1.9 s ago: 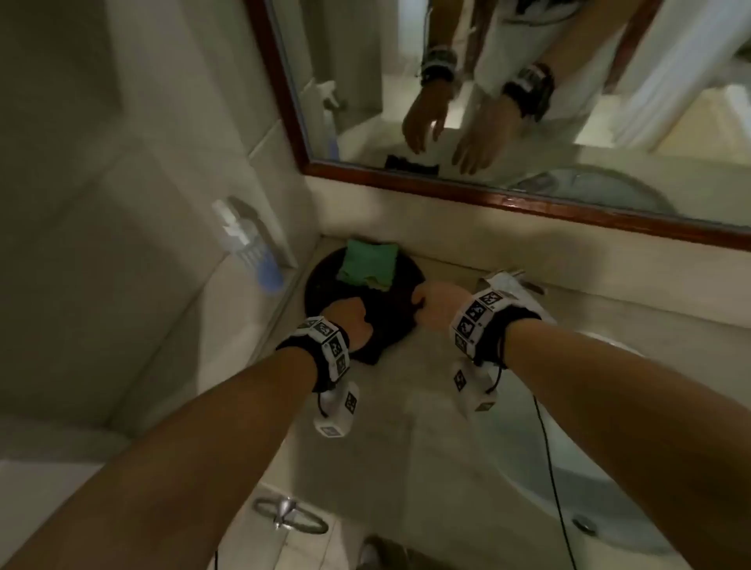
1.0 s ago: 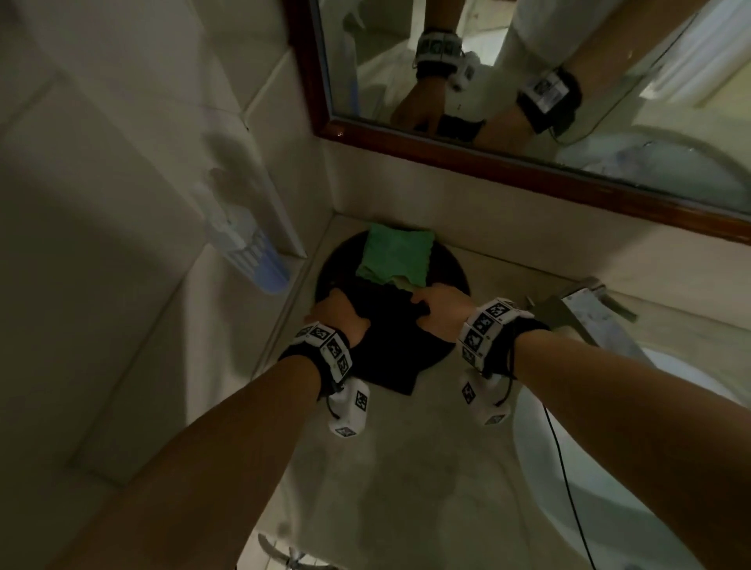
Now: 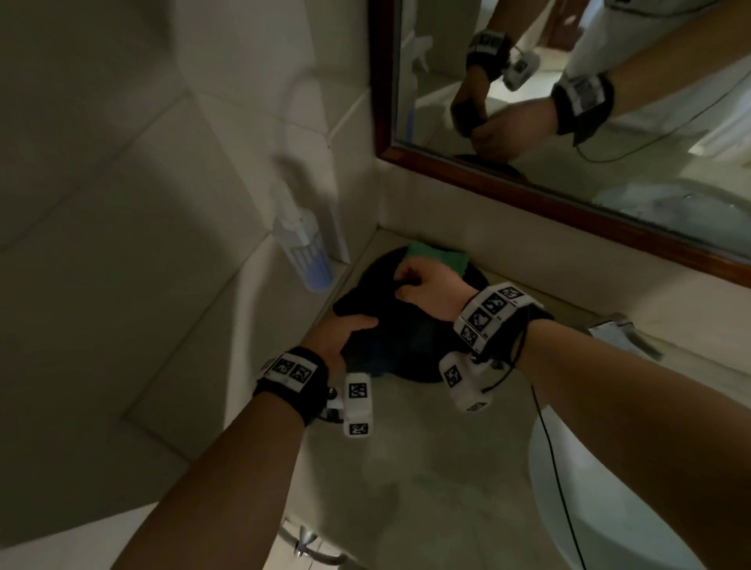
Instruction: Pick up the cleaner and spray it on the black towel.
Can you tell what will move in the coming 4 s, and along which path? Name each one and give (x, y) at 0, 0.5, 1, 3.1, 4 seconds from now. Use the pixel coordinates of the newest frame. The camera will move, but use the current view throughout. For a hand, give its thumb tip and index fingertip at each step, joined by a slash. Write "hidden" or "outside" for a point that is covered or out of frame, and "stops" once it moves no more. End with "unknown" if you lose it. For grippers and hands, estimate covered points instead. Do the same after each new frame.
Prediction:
black towel: (381, 317) (282, 330) (284, 316) (351, 282) (317, 267)
spray bottle of blue cleaner: (303, 243) (307, 244) (304, 252) (426, 306) (410, 332)
left hand: (381, 321)/(383, 315) (276, 330)/(288, 325) (276, 307)/(290, 304) (315, 257)/(364, 251) (273, 249)/(325, 245)
right hand: (396, 291)/(396, 282) (297, 241)/(295, 202) (285, 255)/(290, 223) (393, 279)/(399, 281) (368, 319)/(380, 317)

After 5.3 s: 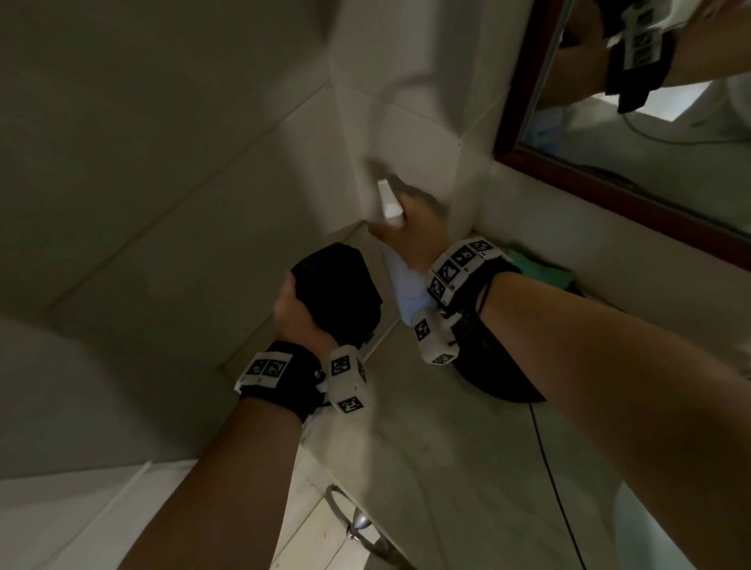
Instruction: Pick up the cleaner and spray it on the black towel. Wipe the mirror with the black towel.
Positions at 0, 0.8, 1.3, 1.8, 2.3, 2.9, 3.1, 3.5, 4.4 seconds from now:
black towel: (338, 291) (339, 297) (369, 320) (508, 352) hidden hidden hidden hidden hidden
spray bottle of blue cleaner: (402, 264) (371, 229) (371, 229) (371, 229) (371, 229) hidden hidden hidden hidden
left hand: (298, 272)/(336, 270) (296, 275)/(340, 271) (327, 293)/(368, 286) (472, 277)/(540, 305) unknown
right hand: (372, 226)/(385, 214) (381, 232)/(401, 191) (423, 277)/(433, 233) (561, 306)/(581, 262) unknown

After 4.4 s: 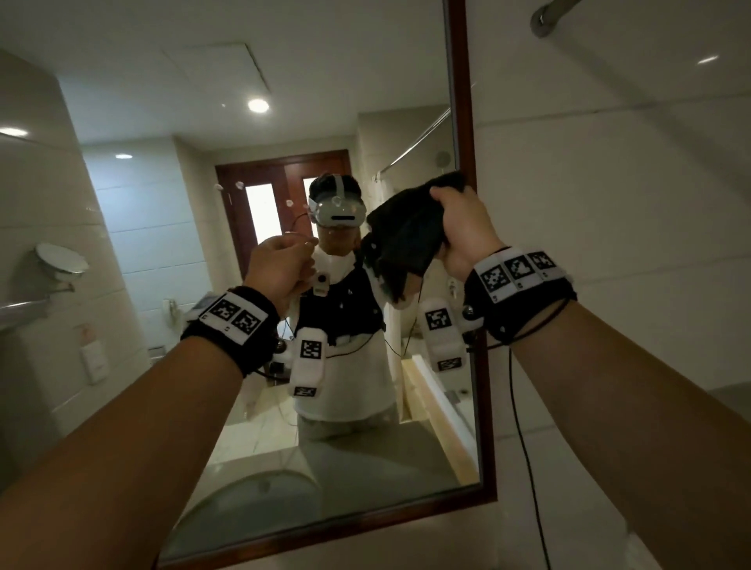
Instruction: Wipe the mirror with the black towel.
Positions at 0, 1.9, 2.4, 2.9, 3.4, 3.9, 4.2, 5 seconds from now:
black towel: (411, 226) hidden (433, 225) (411, 211) (397, 208) (325, 211) (398, 206) (360, 195)
left hand: (314, 251)/(318, 248) (245, 284)/(251, 285) (225, 260)/(220, 257) (202, 265)/(171, 231) (216, 278)/(174, 235) stops

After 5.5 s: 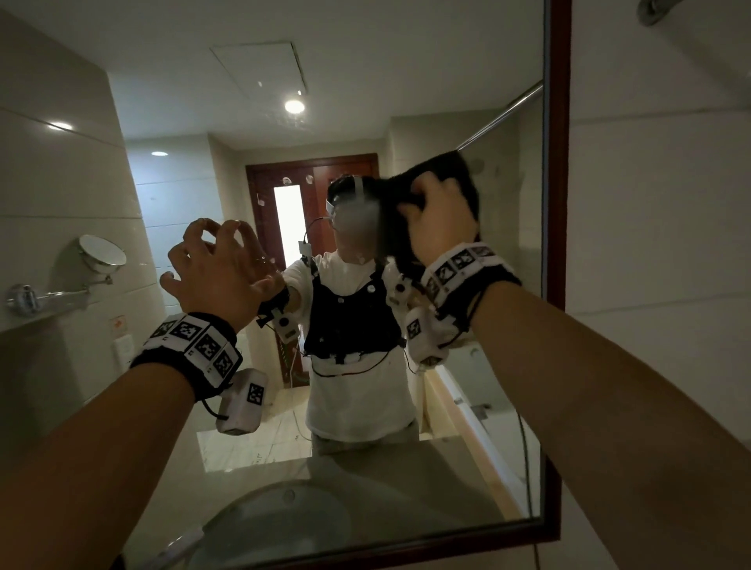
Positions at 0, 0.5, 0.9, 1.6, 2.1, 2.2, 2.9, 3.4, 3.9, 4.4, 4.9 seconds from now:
black towel: (428, 206) (442, 189) (352, 220) (410, 212) (491, 204) (480, 198) (326, 155) (342, 152) (292, 181) (378, 186) (348, 142)
left hand: (266, 284)/(233, 231) (271, 288)/(234, 231) (271, 283)/(235, 229) (261, 286)/(234, 233) (263, 284)/(233, 233) (257, 282)/(235, 232) (239, 275)/(230, 228) (239, 277)/(222, 238) stops
right hand: (406, 203)/(413, 192) (416, 180)/(433, 168) (335, 239)/(335, 226) (390, 211)/(395, 199) (483, 192)/(498, 188) (467, 187)/(484, 182) (296, 154)/(311, 141) (323, 146)/(334, 136) (266, 192)/(273, 179) (350, 194)/(369, 166) (320, 165)/(326, 116)

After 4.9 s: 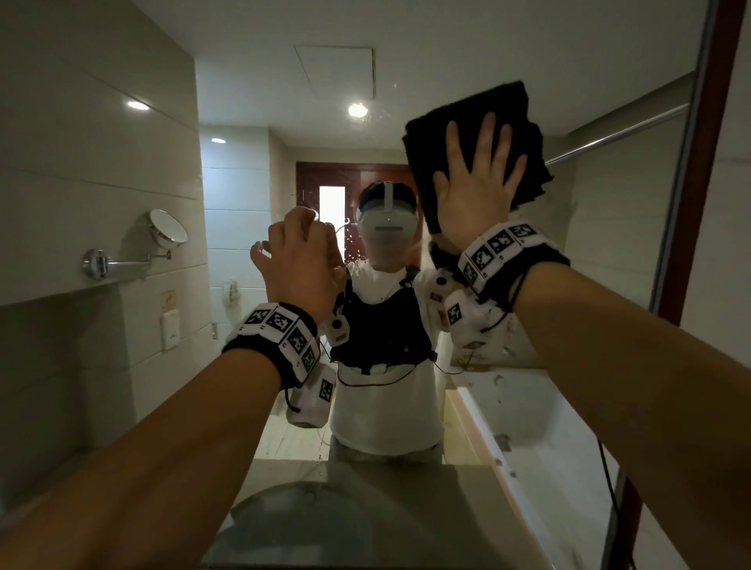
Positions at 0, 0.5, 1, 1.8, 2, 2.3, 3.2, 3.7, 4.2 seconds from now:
black towel: (473, 153) (379, 201) (544, 212) (434, 200) (529, 181) (527, 172) (438, 219) (433, 280) (572, 277)
left hand: (335, 273)/(323, 235) (337, 273)/(322, 243) (335, 273)/(325, 263) (338, 273)/(326, 263) (340, 272)/(328, 266) (340, 273)/(329, 266) (331, 286)/(333, 247) (369, 305)/(370, 269) (397, 301)/(393, 260)
right hand: (439, 173)/(455, 124) (354, 247)/(343, 201) (501, 234)/(520, 190) (406, 240)/(400, 192) (488, 206)/(503, 158) (483, 190)/(505, 142) (403, 257)/(403, 209) (414, 327)/(413, 274) (533, 301)/(560, 255)

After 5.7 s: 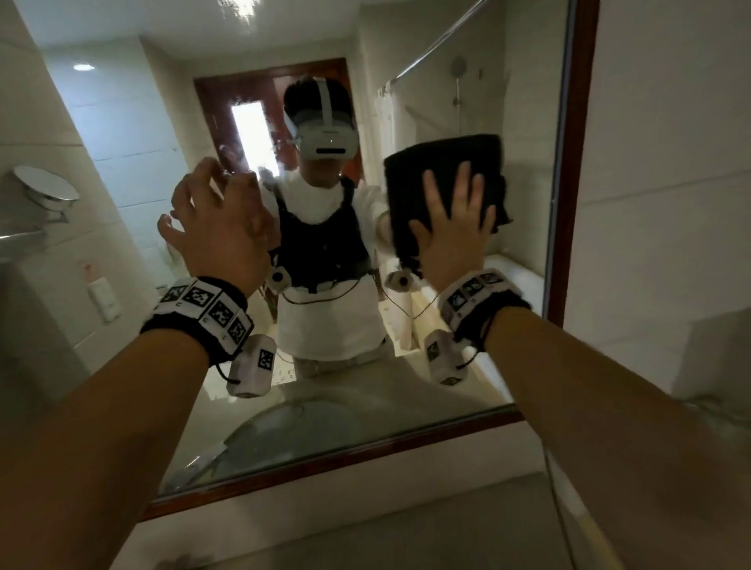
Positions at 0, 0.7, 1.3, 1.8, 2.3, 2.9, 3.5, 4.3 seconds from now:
black towel: (446, 197) (414, 152) (330, 220) (422, 249) (469, 244) (377, 256) (464, 252) (359, 223)
left hand: (252, 240)/(252, 184) (254, 250)/(250, 183) (244, 253)/(235, 195) (298, 281)/(276, 226) (293, 281)/(273, 221) (290, 285)/(272, 224) (296, 282)/(270, 225) (285, 264)/(262, 212)
right hand: (414, 219)/(431, 174) (380, 181)/(393, 127) (317, 264)/(306, 214) (401, 284)/(403, 240) (445, 275)/(461, 231) (348, 279)/(358, 255) (436, 260)/(454, 251) (325, 244)/(339, 222)

